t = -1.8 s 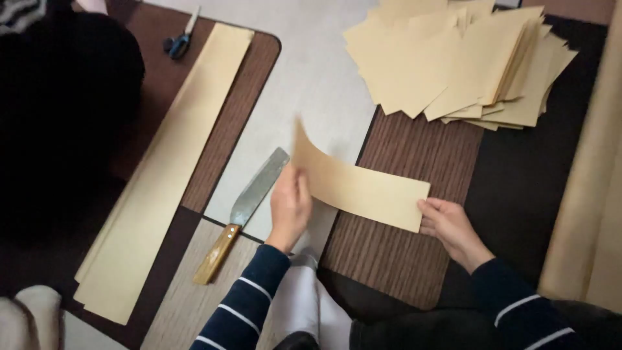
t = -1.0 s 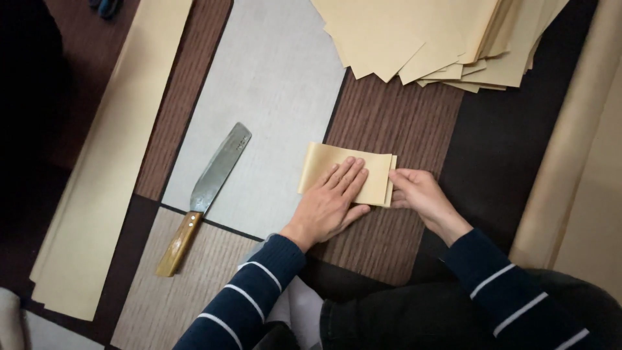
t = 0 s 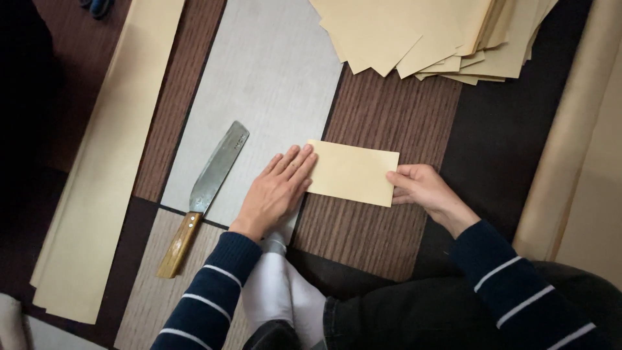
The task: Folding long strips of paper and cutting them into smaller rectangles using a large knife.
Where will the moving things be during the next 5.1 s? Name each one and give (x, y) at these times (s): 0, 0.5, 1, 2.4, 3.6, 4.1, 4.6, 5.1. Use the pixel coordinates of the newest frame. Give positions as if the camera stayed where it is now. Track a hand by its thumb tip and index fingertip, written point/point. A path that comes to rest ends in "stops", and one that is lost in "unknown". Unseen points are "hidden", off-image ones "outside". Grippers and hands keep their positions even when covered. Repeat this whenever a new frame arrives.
short tan paper strip: (350, 173) (349, 172) (351, 172) (350, 170) (350, 170) (352, 173) (362, 172) (351, 215)
left hand: (311, 181)/(317, 153) (309, 180)/(316, 151) (309, 178)/(315, 149) (299, 173)/(316, 148) (310, 169)/(315, 141) (310, 190)/(313, 145) (301, 161)/(300, 146) (314, 188)/(320, 197)
right hand: (390, 173)/(384, 178) (390, 175)/(384, 178) (390, 173)/(384, 177) (389, 174)/(386, 180) (393, 173)/(387, 176) (396, 175)/(389, 177) (405, 186)/(396, 183) (397, 210)/(380, 209)

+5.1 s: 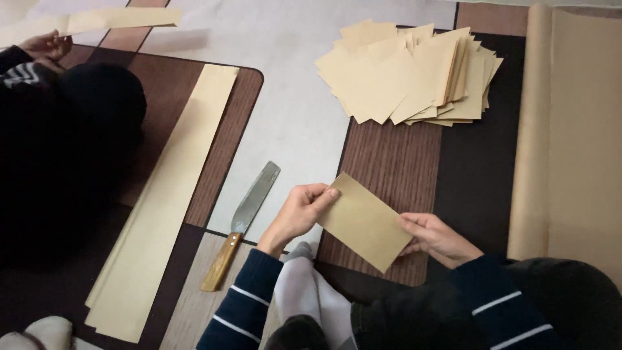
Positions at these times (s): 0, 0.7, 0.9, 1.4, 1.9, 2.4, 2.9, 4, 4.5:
short tan paper strip: (364, 222) (364, 233) (390, 213) (403, 185) (416, 176) (416, 175) (413, 175) (389, 196) (388, 198)
large knife with wooden handle: (242, 221) (242, 221) (242, 221) (244, 207) (308, 194) (312, 197) (311, 196) (332, 187) (333, 188)
left hand: (337, 191)/(340, 202) (334, 201)/(339, 205) (271, 213)/(262, 202) (243, 232)/(225, 218) (298, 221)/(286, 205) (302, 223)/(292, 208) (302, 222)/(291, 207) (323, 209)/(313, 192) (324, 211)/(314, 195)
right hand: (400, 221)/(387, 225) (384, 242)/(384, 242) (410, 226)/(409, 228) (423, 199)/(416, 203) (435, 189)/(425, 188) (435, 189)/(426, 187) (432, 190)/(423, 188) (406, 210)/(405, 215) (407, 211)/(404, 214)

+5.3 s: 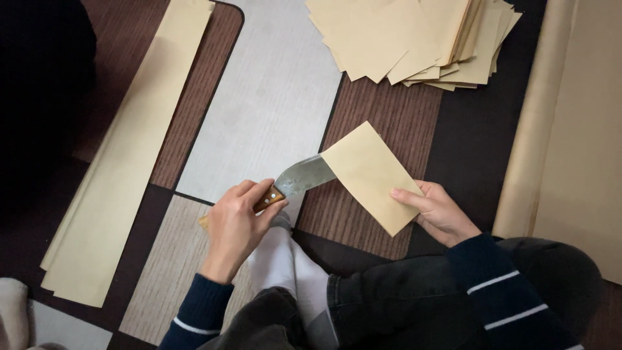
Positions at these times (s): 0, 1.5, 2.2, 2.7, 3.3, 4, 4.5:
short tan paper strip: (374, 178) (374, 181) (367, 186) (372, 182) (376, 173) (340, 166) (343, 151)
large knife with wooden handle: (294, 181) (303, 170) (309, 166) (221, 151) (206, 170) stops
left hand: (283, 205)/(273, 185) (292, 195)/(282, 172) (297, 191)/(289, 168) (224, 174)/(203, 165) (280, 171)/(265, 153) (317, 178)/(316, 179) (320, 165)/(320, 156)
right hand: (397, 191)/(394, 195) (398, 195)/(393, 198) (391, 200)/(387, 200) (395, 196)/(393, 198) (390, 196)/(388, 193) (374, 198)/(368, 194) (373, 183)/(369, 174)

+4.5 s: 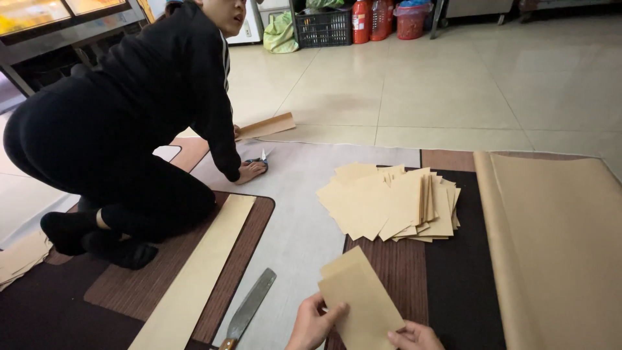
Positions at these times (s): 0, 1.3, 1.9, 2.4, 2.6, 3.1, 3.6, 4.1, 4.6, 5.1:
long tan paper strip: (197, 277) (197, 277) (197, 277) (197, 292) (200, 292) (292, 261) (299, 254) (322, 271) (332, 265) (320, 273)
left hand: (342, 309)/(341, 303) (358, 324)/(349, 299) (216, 323)/(215, 323) outside (170, 348)/outside (310, 282)/(309, 296) (319, 268)/(326, 285) (344, 279)/(354, 293) (217, 249)/(223, 254) (338, 267)/(343, 243)
right hand: (394, 336)/(389, 328) (390, 286)/(393, 264) (397, 333)/(393, 309) (399, 334)/(397, 316) (398, 331)/(396, 319) outside/(356, 297) (357, 330)/(366, 345) (431, 305)/(429, 312) (464, 313)/(465, 317) (433, 305)/(435, 307)

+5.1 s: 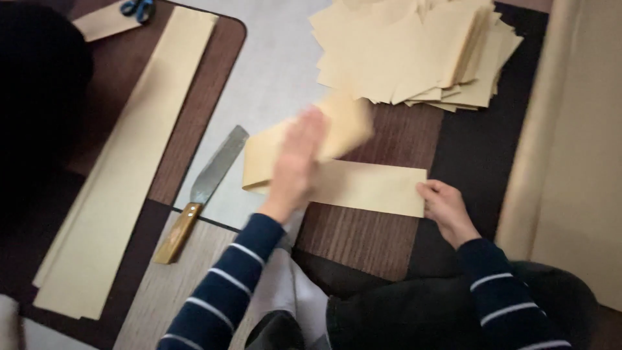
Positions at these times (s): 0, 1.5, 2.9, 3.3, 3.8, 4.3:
long tan paper strip: (287, 170) (336, 180) (362, 188) stops
left hand: (315, 153)/(326, 118) (374, 203)/(378, 179) (287, 199)/(287, 177) (282, 189)/(284, 179) (284, 191)/(287, 165) (281, 164)/(282, 148)
right hand: (421, 185)/(422, 183) (416, 191)/(420, 192) (443, 189)/(445, 186) (440, 190)/(439, 190) stops

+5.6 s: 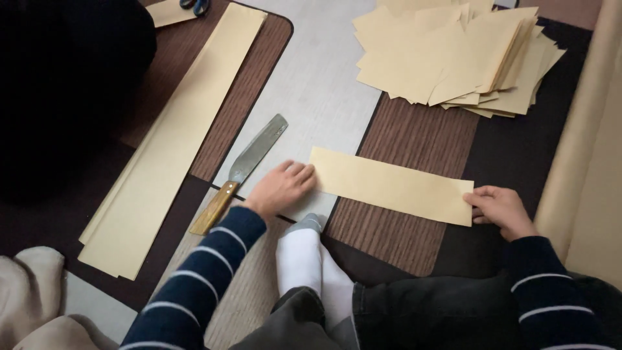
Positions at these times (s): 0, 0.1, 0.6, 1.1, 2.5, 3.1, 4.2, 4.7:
large knife with wooden handle: (240, 172) (240, 172) (240, 172) (240, 172) (272, 152) (278, 152) (277, 154) (306, 151)
long tan paper strip: (391, 187) (390, 187) (386, 195) (389, 190) (427, 153) (431, 150) (429, 150) (404, 169)
left hand: (302, 185)/(314, 173) (304, 189)/(313, 176) (310, 182)/(303, 168) (321, 168)/(333, 149) (268, 173)/(254, 163) (274, 176)/(259, 160) (273, 176)/(257, 161) (301, 176)/(286, 158)
right hand: (469, 198)/(468, 200) (467, 202)/(470, 200) (461, 211)/(478, 188) (387, 198)/(399, 152) (445, 162)/(432, 165) (450, 159)/(439, 160) (448, 160)/(437, 161) (419, 169)/(415, 169)

